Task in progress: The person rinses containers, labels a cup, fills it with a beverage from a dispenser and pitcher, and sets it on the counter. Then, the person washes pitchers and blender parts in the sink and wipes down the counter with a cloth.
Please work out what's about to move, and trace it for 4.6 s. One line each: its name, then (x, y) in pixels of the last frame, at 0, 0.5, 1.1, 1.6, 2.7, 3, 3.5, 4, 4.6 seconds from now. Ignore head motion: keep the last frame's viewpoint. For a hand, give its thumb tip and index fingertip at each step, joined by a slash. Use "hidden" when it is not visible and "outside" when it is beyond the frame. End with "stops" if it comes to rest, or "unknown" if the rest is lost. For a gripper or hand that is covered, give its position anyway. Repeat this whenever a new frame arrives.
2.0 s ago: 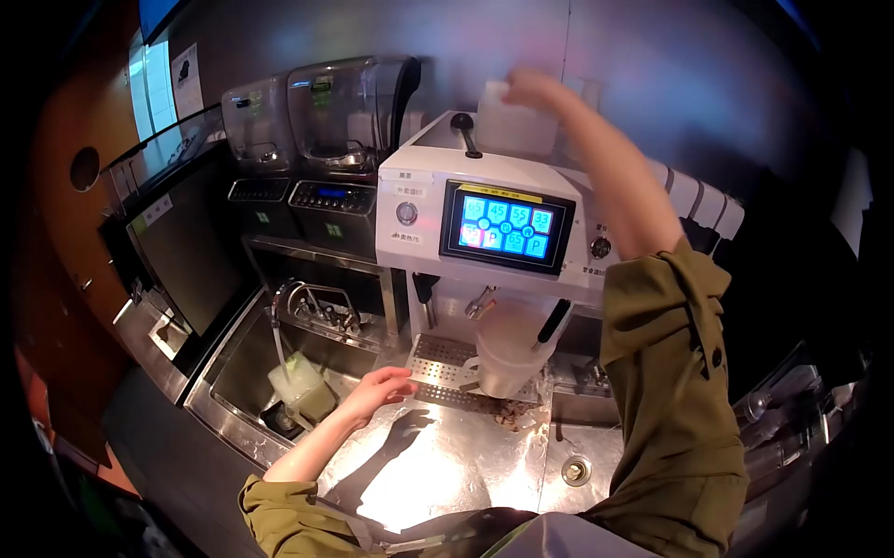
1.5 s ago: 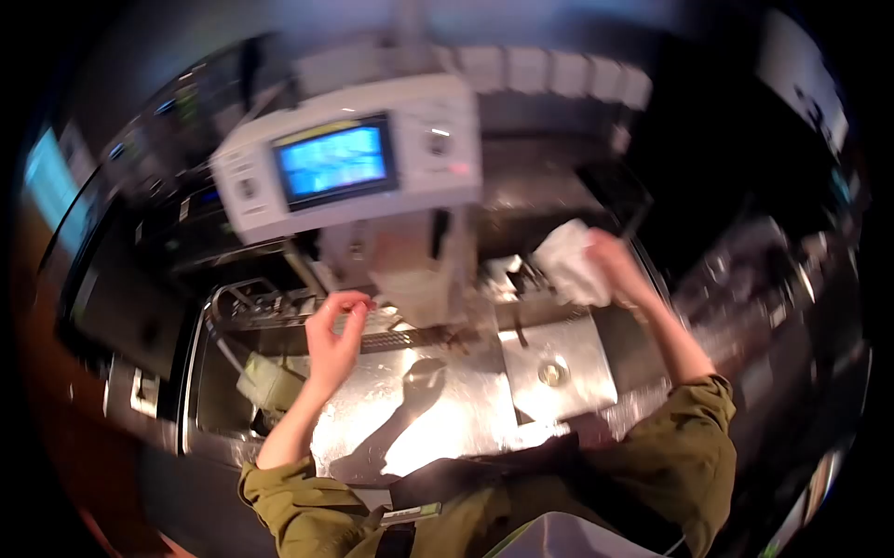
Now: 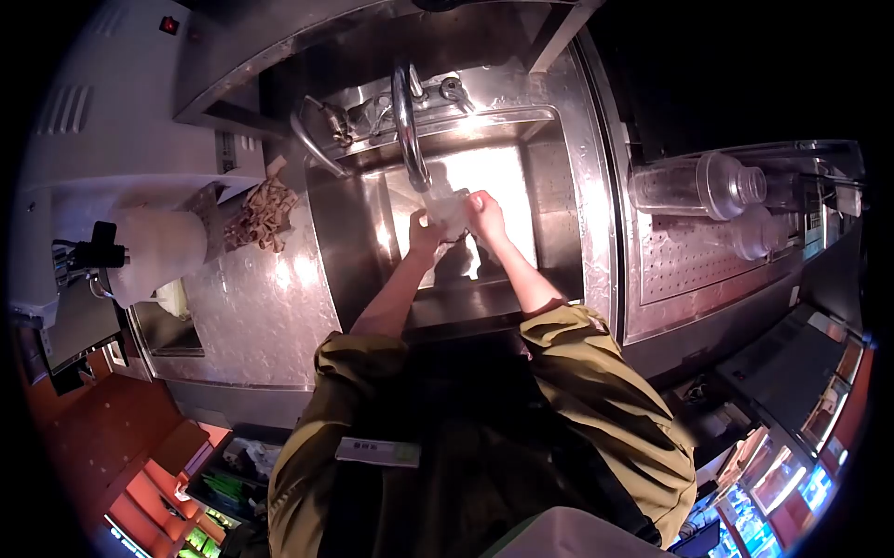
white cloth: (448, 212) (441, 213) (431, 216) (445, 229) (440, 239) (417, 221) (441, 229) (439, 223) (453, 223)
left hand: (442, 216)/(440, 214) (434, 205)/(442, 209) (431, 203)/(442, 204) (425, 215)/(423, 206) (440, 228)/(447, 219) (437, 221)/(444, 216) (420, 219)/(433, 211) (414, 212)/(430, 217) (451, 214)/(453, 198)
right hand: (467, 208)/(465, 211) (449, 187)/(448, 190) (428, 201)/(429, 206) (454, 194)/(446, 198) (429, 218)/(438, 222) (423, 218)/(433, 223) (457, 183)/(444, 204) (435, 226)/(441, 210) (455, 124)/(473, 97)

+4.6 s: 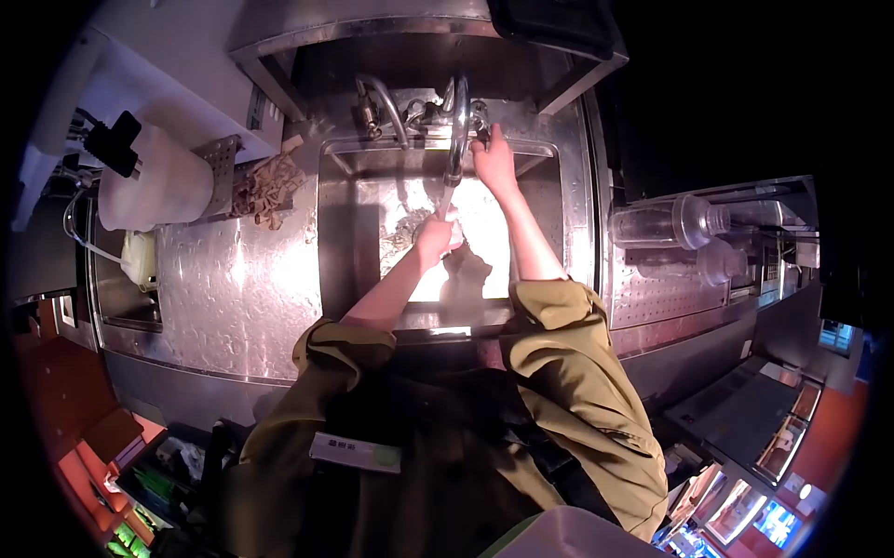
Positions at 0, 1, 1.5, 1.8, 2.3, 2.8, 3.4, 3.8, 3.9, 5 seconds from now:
white cloth: (453, 233) (433, 261) (435, 273) (394, 284) (333, 251) (243, 179) (181, 175) (171, 190) (155, 199) (235, 171)
translucent plastic pitcher: (155, 181) (155, 181) (155, 181) (155, 181) (157, 182) (158, 233) (205, 252) (199, 287) (195, 287) (187, 288)
left hand: (453, 224)/(455, 211) (428, 262)/(421, 254) unknown
right hand: (477, 141)/(495, 123) (429, 237)/(428, 244) (419, 252)/(430, 247) (387, 269)/(390, 253) (335, 256)/(347, 241) (251, 175)/(253, 150) (164, 145)/(173, 142) (166, 167)/(167, 162) (144, 189)/(153, 174) (232, 169)/(236, 163)

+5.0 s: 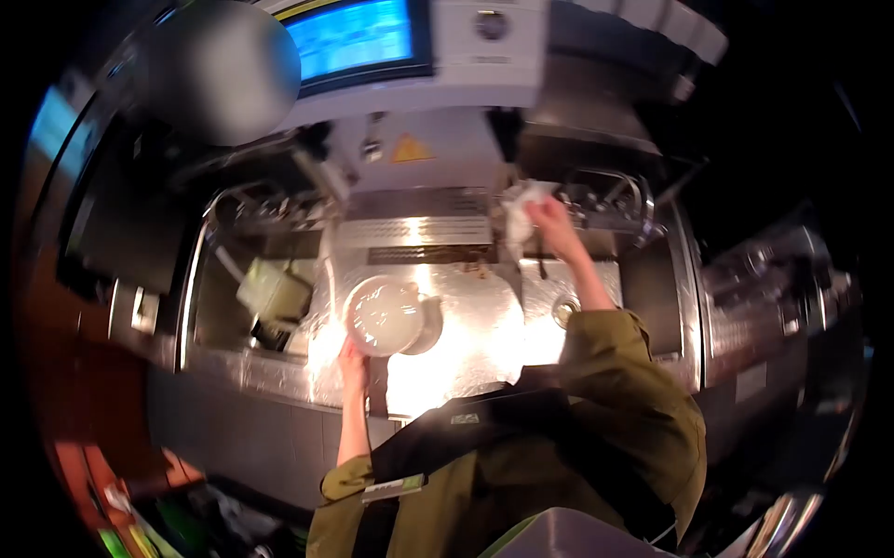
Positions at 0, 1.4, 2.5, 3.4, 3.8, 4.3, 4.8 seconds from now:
translucent plastic pitcher: (387, 315) (395, 308) (517, 313) (594, 300) (588, 293) (628, 319) (726, 144)
chrome faucet handle: hidden hidden hidden (694, 198) (687, 204) (702, 209) (728, 228)
left hand: (357, 341)/(361, 325) (369, 326)/(372, 304) (484, 322)/(492, 318) (582, 295)/(589, 299) (584, 300)/(578, 293) (602, 310)/(609, 317) (733, 148)/(707, 131)
right hand: (527, 206)/(521, 204) outside (725, 206)/(724, 199) (629, 220)/(632, 207) (634, 219)/(630, 205) (637, 224)/(629, 213) (666, 259)/(657, 252)

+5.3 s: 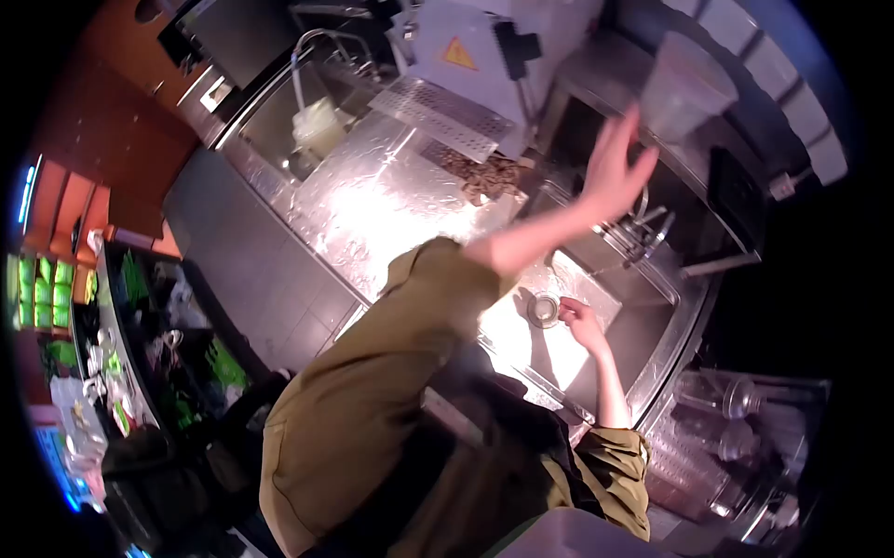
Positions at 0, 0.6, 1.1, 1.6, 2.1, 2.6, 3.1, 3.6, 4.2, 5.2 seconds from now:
clear square blender jar: (319, 128) (319, 128) (319, 125) (314, 115) (330, 150) (317, 127) (309, 107) (316, 104) (297, 101) (289, 93)
black blender lid: (300, 163) (300, 163) (300, 152) (303, 151) (293, 130) (302, 135) (322, 143) (311, 145) (282, 131) (289, 139)
left hand: (654, 157)/(633, 106) (270, 140)/(272, 140) (294, 176)/(295, 177) (291, 169)/(292, 170) (288, 137)/(296, 132) (300, 134)/(304, 134) (320, 133)/(321, 140) (309, 133)/(311, 138) (279, 126)/(281, 131) (287, 131)/(290, 135)
right hand: (562, 312)/(560, 302) (301, 159)/(303, 158) (304, 149)/(317, 145) (316, 130)/(317, 135) (344, 125)/(356, 129) (335, 98)/(337, 106) (322, 83)/(343, 90) (318, 99)/(342, 103) (311, 114)/(317, 105) (297, 92)/(307, 90)

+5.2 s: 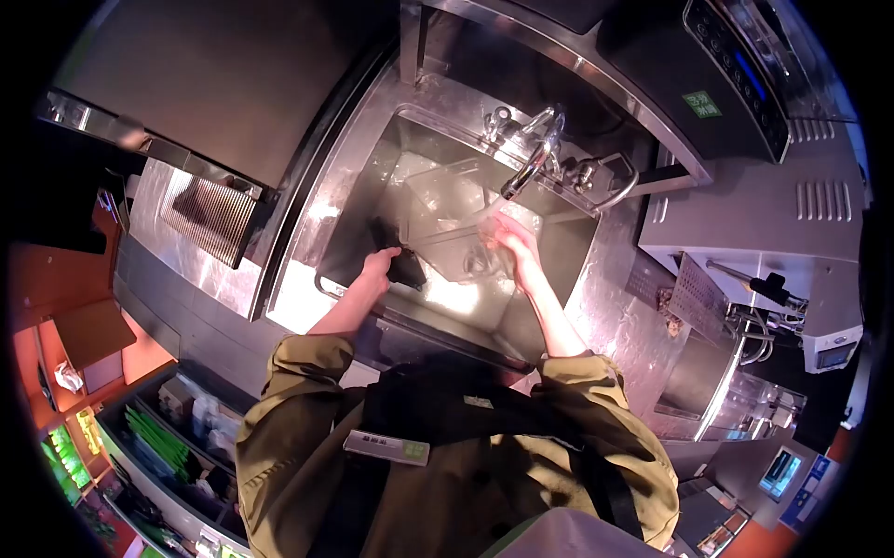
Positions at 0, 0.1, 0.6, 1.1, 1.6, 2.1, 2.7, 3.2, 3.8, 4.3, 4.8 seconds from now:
clear square blender jar: (454, 220) (463, 227) (469, 229) (499, 256) (597, 315) (610, 355) (658, 436) (786, 409) (813, 266) hidden hidden
black blender lid: (400, 257) (401, 256) (401, 259) (410, 261) (520, 172) (481, 194) (726, 470) (813, 416) (844, 285) hidden hidden
left hand: (398, 249)/(398, 249) (399, 249)/(400, 248) (399, 253)/(401, 251) (412, 246)/(409, 244) (522, 182)/(573, 153) (465, 206)/(483, 182) (697, 483)/(712, 483) (781, 422)/(787, 421) (809, 309)/(819, 307) (701, 374)/(707, 368) (695, 343)/(701, 337)
right hand: (498, 235)/(494, 215) (485, 250)/(498, 219) (488, 234)/(515, 219) (447, 278)/(455, 258) (562, 332)/(566, 313) (648, 422)/(669, 395) (689, 483)/(704, 474) (792, 449)/(798, 445) (838, 307)/(836, 305) (779, 380)/(782, 376) (714, 414)/(714, 409)

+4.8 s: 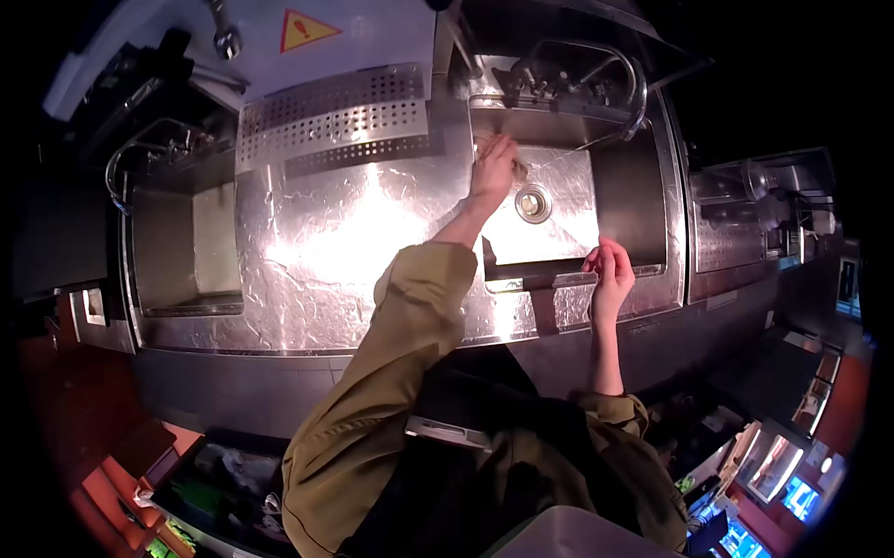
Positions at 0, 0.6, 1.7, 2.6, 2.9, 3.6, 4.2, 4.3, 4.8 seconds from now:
brown cloth: (506, 158) (247, 258) (590, 169) (586, 173) (586, 185) (592, 164) (602, 183) (597, 189) (602, 196)
chrome faucet handle: hidden hidden (600, 87) (612, 105) (612, 105) (615, 95) (602, 90) (602, 90) hidden
left hand: (503, 159)/(512, 144) (263, 278)/(245, 262) (575, 140)/(593, 152) (587, 169)/(588, 175) (590, 174)/(589, 182) (598, 171)/(600, 162) (604, 193)/(607, 185) (610, 207)/(615, 196) (558, 237)/(555, 228)
right hand: (608, 251)/(602, 242) (495, 268)/(488, 259) (604, 103)/(609, 76) (595, 170)/(588, 167) (598, 180)/(591, 181) (623, 106)/(629, 97) (605, 169)/(592, 163) (595, 172)/(587, 167) (607, 169)/(601, 178)

